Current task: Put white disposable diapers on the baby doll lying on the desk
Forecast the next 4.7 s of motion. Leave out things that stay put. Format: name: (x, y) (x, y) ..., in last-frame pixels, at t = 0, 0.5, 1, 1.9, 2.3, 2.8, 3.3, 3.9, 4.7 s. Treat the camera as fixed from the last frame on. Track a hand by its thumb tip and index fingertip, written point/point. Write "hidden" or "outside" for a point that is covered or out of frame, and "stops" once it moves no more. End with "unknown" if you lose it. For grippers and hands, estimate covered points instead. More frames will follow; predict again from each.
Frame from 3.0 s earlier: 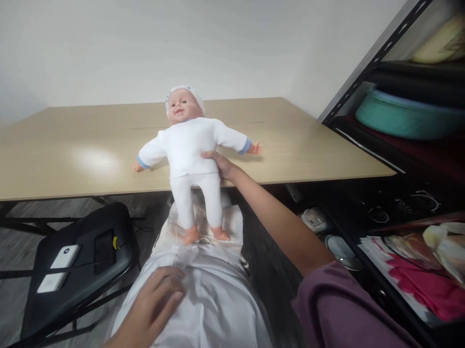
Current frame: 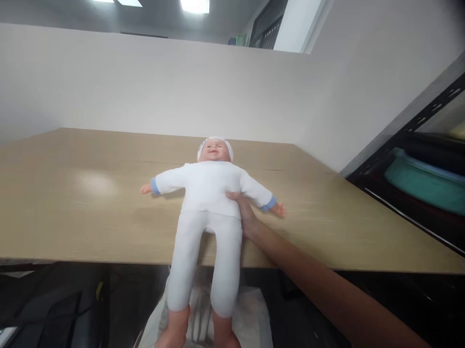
white disposable diaper: (203, 319) (203, 319) (203, 319) (203, 319) (203, 319) (203, 319) (203, 319) (197, 300) (196, 311)

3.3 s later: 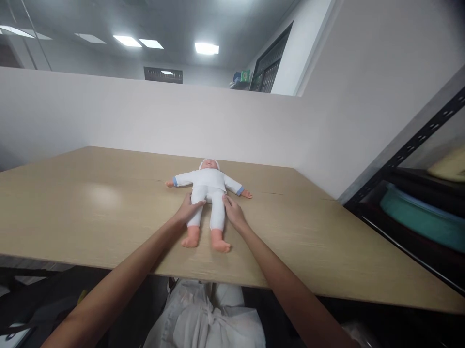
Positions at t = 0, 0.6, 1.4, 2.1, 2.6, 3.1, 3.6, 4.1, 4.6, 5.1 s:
baby doll in white outfit: (209, 185) (209, 184) (209, 184) (209, 184) (209, 184) (209, 184) (209, 184) (211, 185) (211, 173) (211, 169)
white disposable diaper: (200, 311) (197, 327) (196, 329) (200, 253) (198, 252) (192, 289) (192, 300) (193, 295) (201, 279) (204, 263)
left hand: (207, 199)/(202, 191) outside/(158, 332) (178, 248)/(168, 250) (194, 181)/(187, 184) (201, 179)/(201, 175) (192, 221)/(221, 213) (196, 236)/(230, 239) (221, 219)/(230, 223) (225, 197)/(233, 196) (224, 191)/(232, 188)
right hand: (223, 194)/(220, 196) (231, 327)/(227, 315) (248, 246)/(255, 245) (220, 204)/(226, 207) (192, 226)/(198, 203) (192, 303)/(188, 255) (195, 297)/(191, 254) (194, 288)/(188, 252) (196, 249)/(191, 229) unknown

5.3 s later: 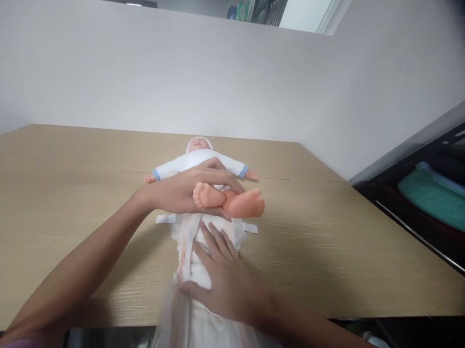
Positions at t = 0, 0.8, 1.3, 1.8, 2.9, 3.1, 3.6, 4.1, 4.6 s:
baby doll in white outfit: (202, 159) (230, 168) (230, 169) (232, 173) (236, 160) (240, 157) (242, 155) (241, 159) (234, 158)
white disposable diaper: (203, 276) (198, 251) (198, 260) (195, 231) (192, 230) (193, 231) (198, 234) (195, 230) (195, 228)
left hand: (231, 213)/(242, 201) (231, 186)/(237, 166) (229, 187)/(239, 166) (227, 184)/(238, 166) (231, 187)/(239, 161) stops
right hand: (182, 286)/(189, 241) (182, 230)/(180, 208) (181, 241)/(179, 210) (186, 207)/(184, 197) (189, 197)/(180, 187) (190, 196)/(183, 185) (173, 213)/(176, 190) (167, 212)/(171, 191) (194, 204)/(190, 192)

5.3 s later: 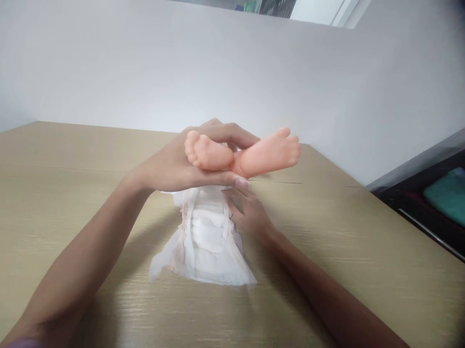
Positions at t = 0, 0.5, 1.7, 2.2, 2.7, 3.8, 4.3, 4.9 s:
baby doll in white outfit: (235, 160) (235, 159) (236, 161) (213, 175) (209, 184) (207, 182) (205, 185) (203, 183)
white disposable diaper: (206, 235) hidden (206, 232) (212, 256) (212, 256) (206, 247) (203, 228) (200, 222)
left hand: (250, 185)/(253, 158) (249, 184)/(251, 157) (247, 189)/(253, 153) (236, 224)/(248, 189) (218, 273)/(238, 247) (168, 298)/(183, 268) (169, 301)/(179, 287) outside/(185, 301)

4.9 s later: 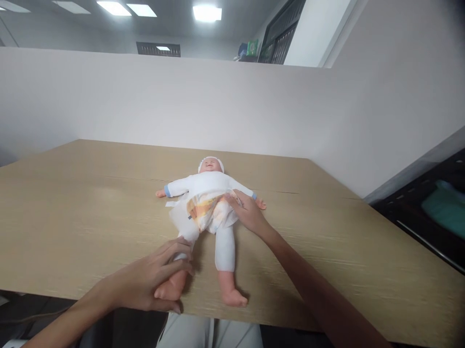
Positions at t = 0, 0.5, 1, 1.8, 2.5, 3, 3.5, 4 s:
white disposable diaper: (205, 212) (208, 214) (211, 208) stops
left hand: (179, 313)/(192, 274) (183, 253)/(177, 237) (197, 195)/(195, 198) (196, 186)/(201, 187) (193, 188)/(198, 192) (193, 188)/(197, 190) (193, 189)/(197, 192) (195, 190)/(193, 197)
right hand: (226, 193)/(234, 205) (227, 195)/(231, 204) (229, 193)/(225, 192) (233, 185)/(225, 189) (232, 192)/(229, 197) (229, 192)/(224, 189) (236, 193)/(230, 193) (235, 204)/(236, 200)

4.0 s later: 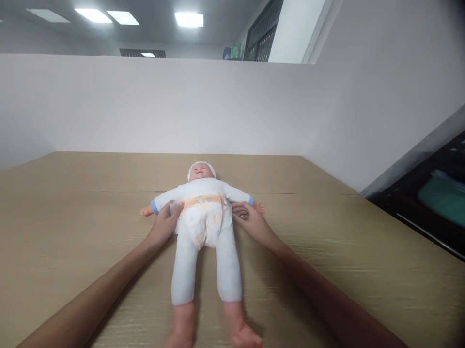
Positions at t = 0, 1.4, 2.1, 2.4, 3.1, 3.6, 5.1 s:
white disposable diaper: (201, 219) (204, 221) (202, 218) (201, 219) (202, 229) (201, 231) (200, 227)
left hand: (184, 202)/(183, 209) (188, 202)/(183, 198) (181, 199)/(179, 194) (182, 198)/(182, 198) (226, 211)/(227, 209) (221, 212)/(225, 207) (214, 200)/(218, 187)
right hand: (231, 214)/(231, 208) (230, 204)/(230, 217) (222, 196)/(220, 191) (223, 201)/(222, 200) (231, 220)/(237, 220) (243, 209)/(238, 214) (210, 192)/(212, 195)

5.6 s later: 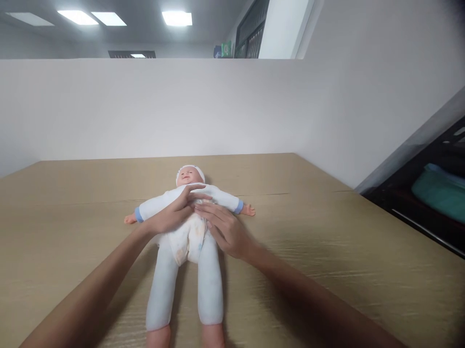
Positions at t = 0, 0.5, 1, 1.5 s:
left hand: (198, 206)/(207, 188) (163, 223)/(169, 211) (153, 230)/(145, 233) (149, 220)/(147, 219)
right hand: (210, 223)/(194, 214) (211, 227)/(194, 213) (153, 237)/(159, 239) (160, 231)/(171, 236)

